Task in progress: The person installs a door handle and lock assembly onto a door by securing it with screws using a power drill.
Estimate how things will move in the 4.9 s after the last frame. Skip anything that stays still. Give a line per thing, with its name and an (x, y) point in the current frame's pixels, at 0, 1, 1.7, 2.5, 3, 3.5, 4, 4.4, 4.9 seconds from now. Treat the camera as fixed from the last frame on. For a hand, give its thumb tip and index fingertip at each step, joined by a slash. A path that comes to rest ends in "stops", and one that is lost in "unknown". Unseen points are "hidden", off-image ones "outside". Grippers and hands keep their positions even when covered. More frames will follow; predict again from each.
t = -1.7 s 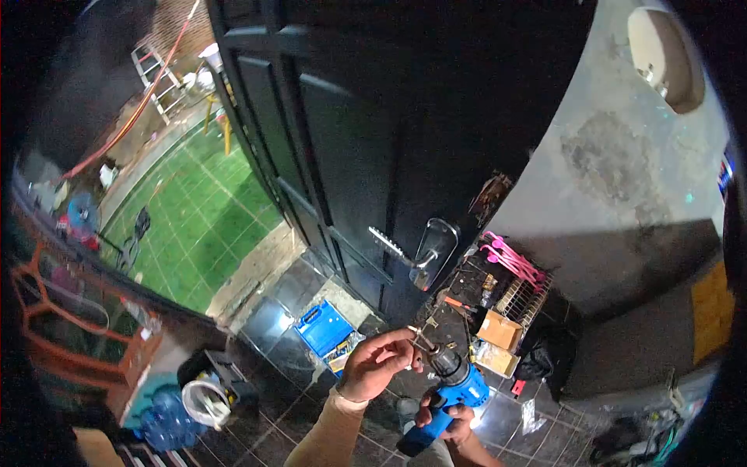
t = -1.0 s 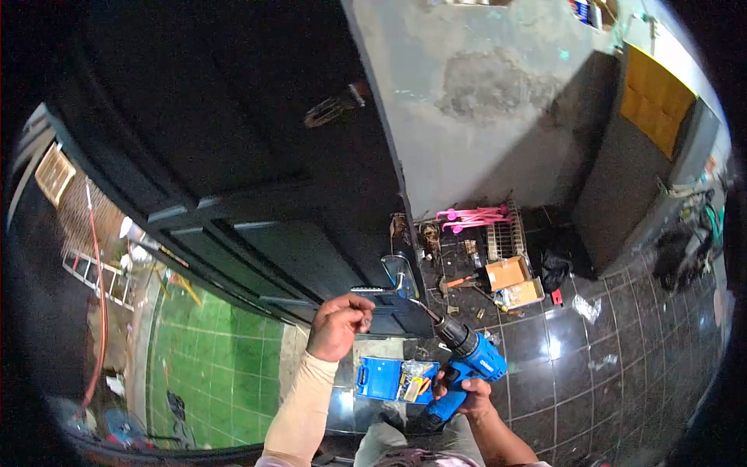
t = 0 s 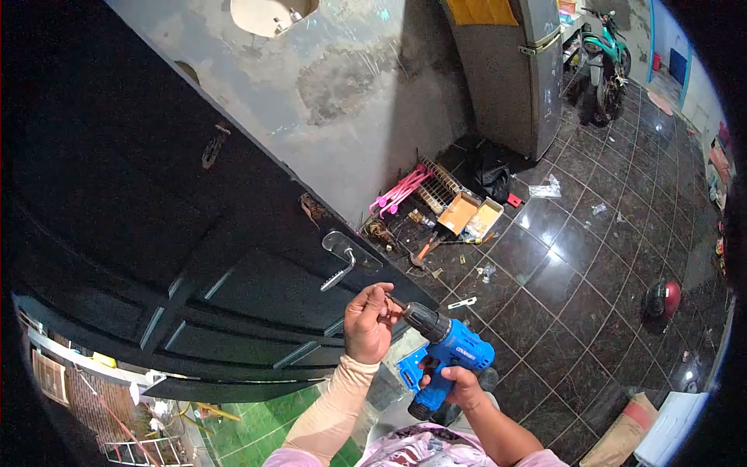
blue cordless drill: (456, 350) (412, 341) (426, 347) (390, 322) (386, 321) stops
black panelled door: (204, 263) (204, 263) (204, 263) (249, 279) (252, 282) (258, 286) stops
small silver screw: (389, 295) (364, 268) (386, 273) (344, 251) (343, 253) (355, 260) stops
left hand: (374, 288)/(390, 285) (334, 282)/(335, 274) (330, 245)/(315, 239) (328, 251)/(319, 211) (328, 254)/(324, 210) (337, 254)/(326, 216) (333, 254)/(330, 223) stops
right hand: (443, 373)/(428, 352) (395, 356)/(390, 334) (409, 361)/(405, 338) (368, 338)/(370, 329) (364, 339)/(372, 324) (368, 340)/(381, 320) (373, 340)/(384, 316) (373, 339)/(383, 312) (372, 333)/(382, 319)

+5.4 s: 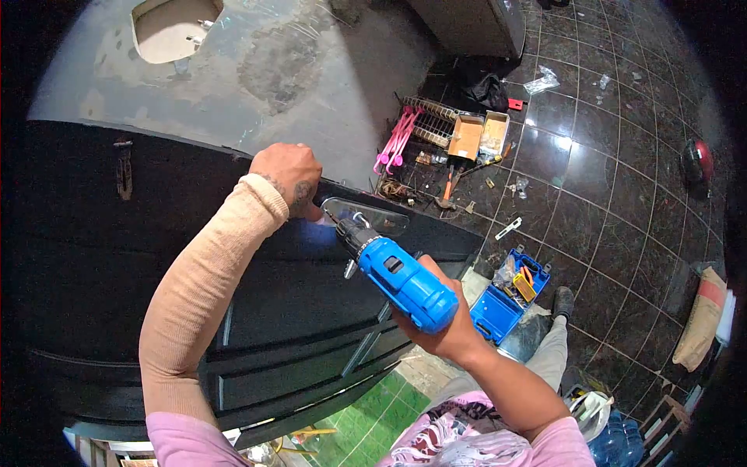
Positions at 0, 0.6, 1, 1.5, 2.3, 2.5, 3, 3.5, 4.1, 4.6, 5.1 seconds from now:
blue cordless drill: (404, 281) (401, 277) (397, 275) (390, 281) (394, 279) (394, 280) (499, 300) (505, 311) (502, 318) stops
left hand: (312, 218)/(297, 188) (309, 216)/(294, 184) (310, 217)/(292, 185) (311, 216)/(292, 184) (314, 217)/(293, 183) (315, 223)/(289, 184) (400, 274)/(416, 269) (427, 283)/(426, 274) (419, 271)/(421, 262) stops
right hand: (398, 309)/(404, 288) (399, 300)/(406, 280) (396, 298)/(403, 275) (401, 297)/(408, 269) (406, 296)/(412, 269) (406, 300)/(412, 270) (480, 330)/(483, 313) (491, 335)/(492, 319) (488, 343)/(487, 325) stops

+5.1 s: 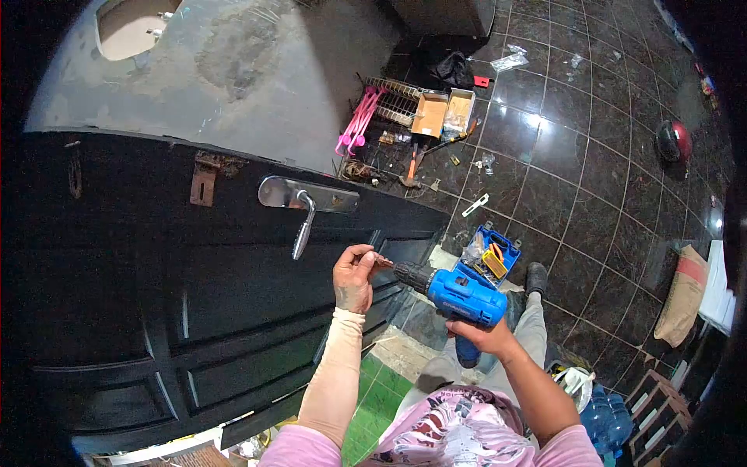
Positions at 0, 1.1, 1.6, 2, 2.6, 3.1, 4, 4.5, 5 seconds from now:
blue cordless drill: (465, 300) (480, 277) (497, 263) (478, 268) (461, 266) (457, 263) (421, 250) stops
black panelled door: (215, 287) (215, 287) (212, 292) (257, 300) (255, 303) (252, 302) stops
small silver screw: (376, 256) (397, 228) (421, 205) (408, 213) (391, 215) (392, 216) (365, 203) stops
left hand: (372, 254)/(372, 248) (381, 242)/(380, 233) (344, 203)/(347, 185) (332, 204)/(355, 194) (336, 201)/(355, 193) (335, 204)/(350, 190) (346, 196)/(325, 186) stops
right hand: (450, 327)/(451, 308) (472, 299)/(457, 284) (486, 287)/(471, 269) (468, 286)/(455, 269) (449, 284)/(438, 267) (444, 282)/(436, 266) (410, 268)/(411, 257) (408, 267)/(413, 249) (409, 266)/(416, 249)

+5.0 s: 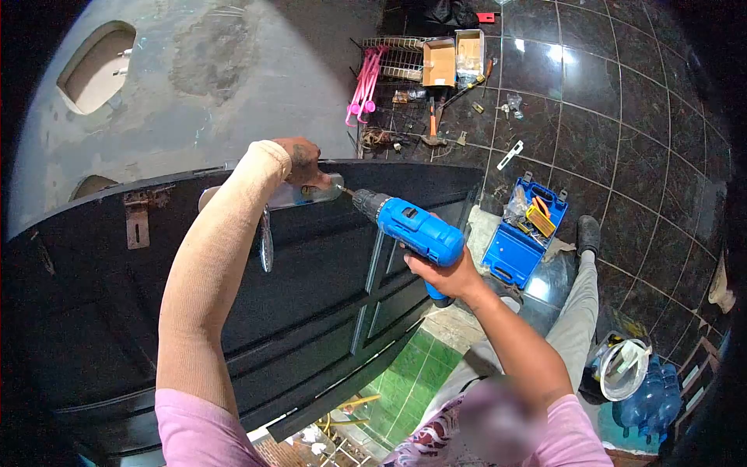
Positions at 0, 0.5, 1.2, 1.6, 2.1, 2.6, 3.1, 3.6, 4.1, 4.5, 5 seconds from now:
blue cordless drill: (418, 233) (413, 231) (416, 228) (417, 229) (415, 232) (404, 234) (391, 228) (413, 210) (403, 241) (402, 237) (411, 221)
right hand: (409, 259)/(417, 235) (405, 257)/(415, 227) (408, 257)/(414, 229) (408, 256)/(415, 229) (405, 260)/(410, 231) (413, 255)/(410, 226) (418, 241)/(408, 211) (401, 239)/(400, 223) (385, 260)/(378, 249) (390, 250)/(380, 244) (393, 248)/(390, 230)

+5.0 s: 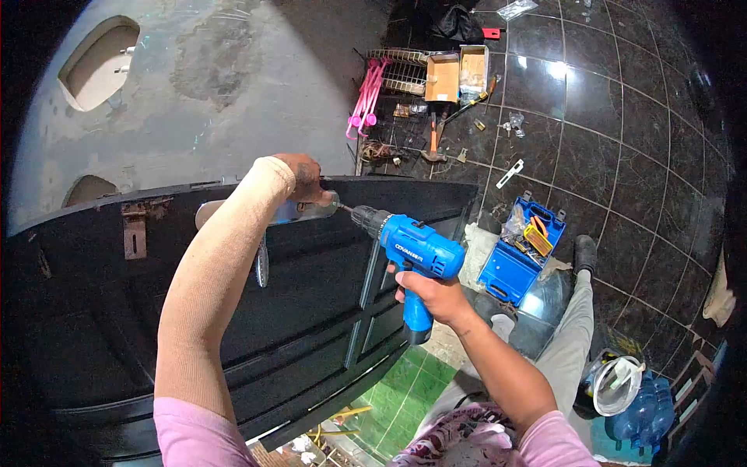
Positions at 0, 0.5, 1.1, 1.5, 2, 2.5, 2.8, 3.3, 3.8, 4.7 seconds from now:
blue cordless drill: (418, 250) (435, 239) (413, 145) (345, 145) (351, 149) stops
black panelled door: (239, 323) (252, 329) (226, 295) stops
left hand: (325, 197)/(297, 192) (333, 192)/(337, 170) (329, 218)/(335, 215) (332, 205)/(337, 201) (323, 203)/(327, 203) (322, 198)/(323, 200) (326, 197)/(327, 202) (327, 200)/(326, 204) stops
right hand: (400, 277)/(396, 258) (410, 258)/(408, 246) (405, 171)/(393, 155) (347, 169)/(344, 163) (354, 168)/(351, 167) (355, 168)/(350, 168) stops

